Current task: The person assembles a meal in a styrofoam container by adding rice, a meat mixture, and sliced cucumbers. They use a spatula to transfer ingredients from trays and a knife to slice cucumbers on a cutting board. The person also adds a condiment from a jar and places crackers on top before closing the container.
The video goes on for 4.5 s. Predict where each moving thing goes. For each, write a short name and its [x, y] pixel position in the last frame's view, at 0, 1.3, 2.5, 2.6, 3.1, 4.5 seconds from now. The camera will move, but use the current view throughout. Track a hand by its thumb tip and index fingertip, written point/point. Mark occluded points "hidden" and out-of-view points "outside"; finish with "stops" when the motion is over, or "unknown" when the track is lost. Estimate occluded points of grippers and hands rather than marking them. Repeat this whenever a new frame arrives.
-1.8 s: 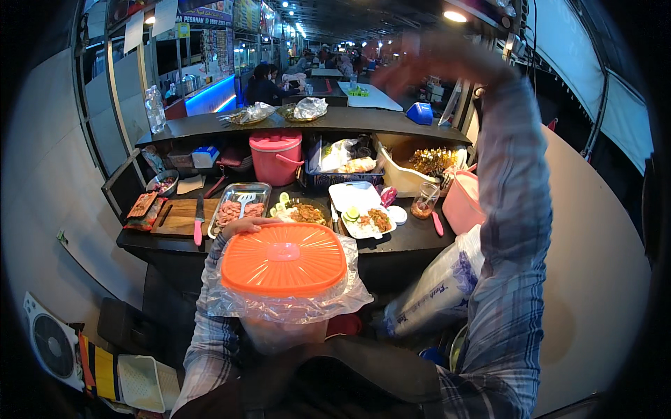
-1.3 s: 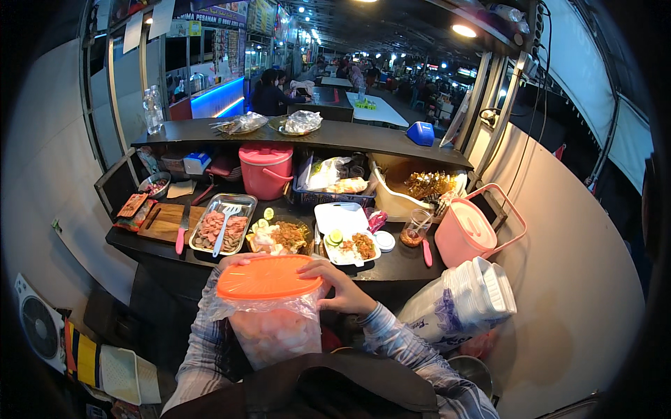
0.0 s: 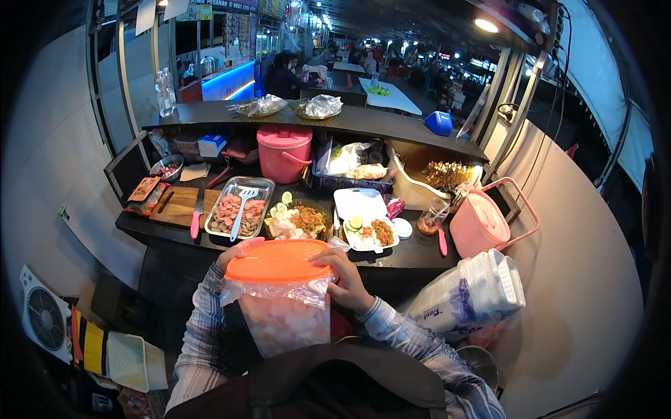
clear cracker tub with orange lid: [282, 294] [249, 288] [244, 303] [245, 306] [252, 326] [295, 320]
left hand: [246, 254]/[265, 239] [209, 250]/[233, 232] [202, 263]/[223, 249] [214, 290]/[236, 273] [219, 313]/[231, 299] [239, 275]/[254, 264]
right hand: [323, 282]/[316, 263] [296, 164]/[285, 148] [260, 242]/[277, 253] [261, 248]/[277, 259] [272, 277]/[286, 286] [312, 265]/[317, 277]

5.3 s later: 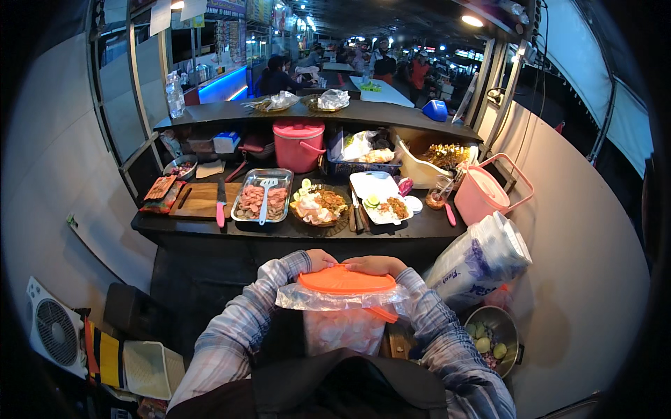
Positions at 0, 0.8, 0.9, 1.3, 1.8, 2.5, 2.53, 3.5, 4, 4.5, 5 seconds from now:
clear cracker tub with orange lid: [345, 308] [392, 275] [397, 272] [409, 261] [409, 264] [411, 266] [410, 266] [412, 258] [409, 260] [402, 270] [385, 278]
left hand: [334, 266]/[339, 266] [403, 262]/[400, 245] [407, 256]/[404, 241] [400, 247]/[396, 230] [396, 241]/[387, 230] [396, 245]/[388, 240] [395, 245]/[388, 240] [415, 231]/[405, 221] [408, 230]/[403, 224] [409, 241]/[402, 230] [348, 241]/[359, 247]
right hand: [346, 266]/[341, 267] [389, 238]/[382, 242] [396, 232]/[388, 237] [486, 169]/[478, 174] [435, 198]/[414, 204] [430, 225]/[413, 232] [430, 225]/[413, 232] [490, 168]/[460, 166] [437, 189]/[411, 202] [412, 220]/[401, 238] [406, 225]/[400, 236]

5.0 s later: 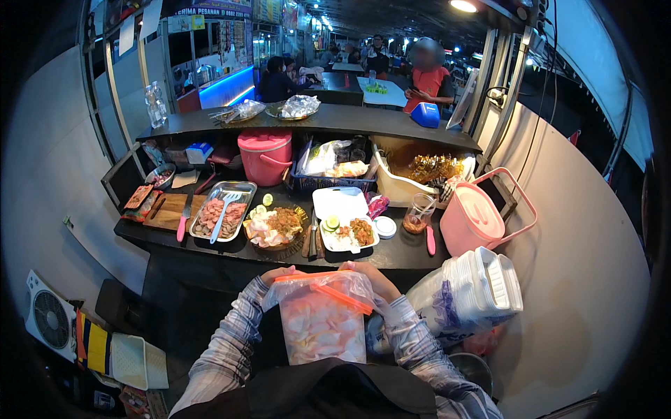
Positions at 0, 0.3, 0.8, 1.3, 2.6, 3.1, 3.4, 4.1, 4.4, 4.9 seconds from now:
clear cracker tub with orange lid: [323, 316] [323, 315] [324, 311] [315, 305] [315, 307] [341, 312] [342, 317] [339, 317] [331, 304] [378, 303]
left hand: [292, 270]/[306, 277] [291, 271]/[307, 278] [299, 260]/[310, 269] [292, 244]/[299, 259] [261, 244]/[292, 248] [285, 252]/[308, 262] [290, 259]/[309, 274] [298, 257]/[327, 269] [300, 247]/[320, 252] [342, 296]/[350, 267]
right hand: [349, 262]/[340, 274] [346, 261]/[337, 273] [311, 277]/[314, 266] [322, 263]/[328, 256] [363, 259]/[358, 259] [349, 262]/[349, 252] [337, 277]/[353, 269] [340, 279]/[359, 273] [350, 271]/[363, 260] [437, 288]/[423, 275]

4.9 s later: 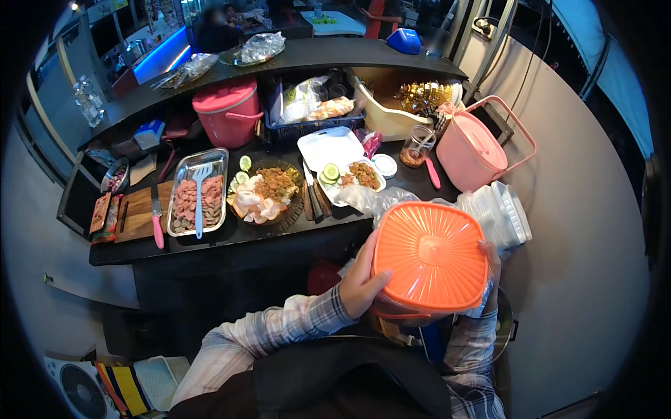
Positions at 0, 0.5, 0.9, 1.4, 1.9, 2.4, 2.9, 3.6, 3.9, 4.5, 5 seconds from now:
clear cracker tub with orange lid: [428, 264] [439, 243] [508, 101] [470, 54] [463, 46] [453, 43] stops
white styrofoam meal box: [340, 164] [340, 164] [340, 164] [340, 164] [340, 164] [340, 164] [338, 175] [341, 186] [349, 187] stops
left hand: [391, 267]/[382, 228] [416, 189]/[417, 185] [382, 95]/[383, 91] [319, 163]/[325, 161] [299, 202]/[303, 202] [355, 214]/[358, 222] [348, 213]/[355, 217] [345, 214]/[346, 213] [338, 218]/[345, 214] [339, 212]/[344, 214] [347, 208]/[351, 210]
right hand: [487, 239]/[463, 223] [494, 206]/[488, 207] [557, 98]/[549, 94] [506, 44]/[505, 48] [483, 36]/[484, 38] [383, 67]/[373, 58] [331, 140]/[321, 134] [349, 170]/[344, 164] [348, 216]/[349, 212] [352, 216]/[349, 207] [359, 220]/[353, 211]

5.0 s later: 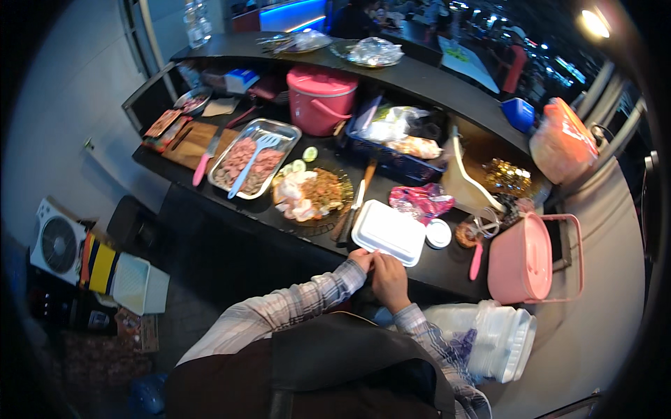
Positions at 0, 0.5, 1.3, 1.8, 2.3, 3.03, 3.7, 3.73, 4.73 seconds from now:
small packet of crackers: [415, 147] [415, 147] [420, 160] [382, 237] [374, 256] hidden hidden hidden hidden
pack of plastic bags with yellow print: [390, 123] [390, 123] [390, 123] [390, 123] [393, 126] [391, 126] [389, 137] [391, 138] [407, 146]
thin translucent plastic bag: hidden hidden hidden hidden hidden hidden [404, 106] [407, 105] [426, 82]
left hand: [377, 250]/[380, 253] [356, 247]/[346, 240] [370, 148]/[375, 145] [381, 118]/[384, 117] [378, 112]/[379, 111] [378, 107]/[378, 105] [397, 114]/[394, 100] [398, 118]/[393, 100] [413, 123]/[410, 112]
right hand: [378, 269]/[377, 257] [417, 255]/[419, 248] [423, 176]/[430, 155] [383, 246]/[396, 212] [390, 222]/[396, 216] [362, 245]/[361, 230] [406, 108]/[408, 111] [409, 107]/[409, 110] [449, 57]/[445, 56]

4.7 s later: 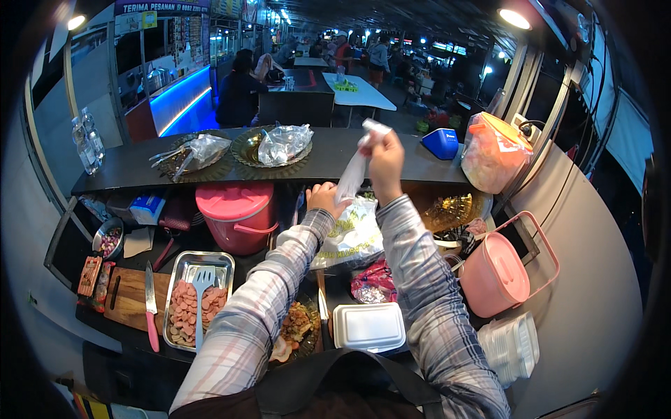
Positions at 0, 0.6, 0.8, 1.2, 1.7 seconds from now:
pack of plastic bags with yellow print: [349, 234] [336, 238] [326, 235] stops
thin translucent plastic bag: [355, 168] [382, 196] [376, 225] [370, 300] [324, 373]
left hand: [345, 204]/[338, 193] [349, 231]/[341, 208] [377, 271]/[371, 245] [352, 296]/[351, 289] [295, 387]/[292, 361]
right hand: [375, 129]/[369, 128] [442, 205]/[440, 197] [421, 263]/[423, 254] [394, 345]/[378, 350] [396, 417]/[385, 410]

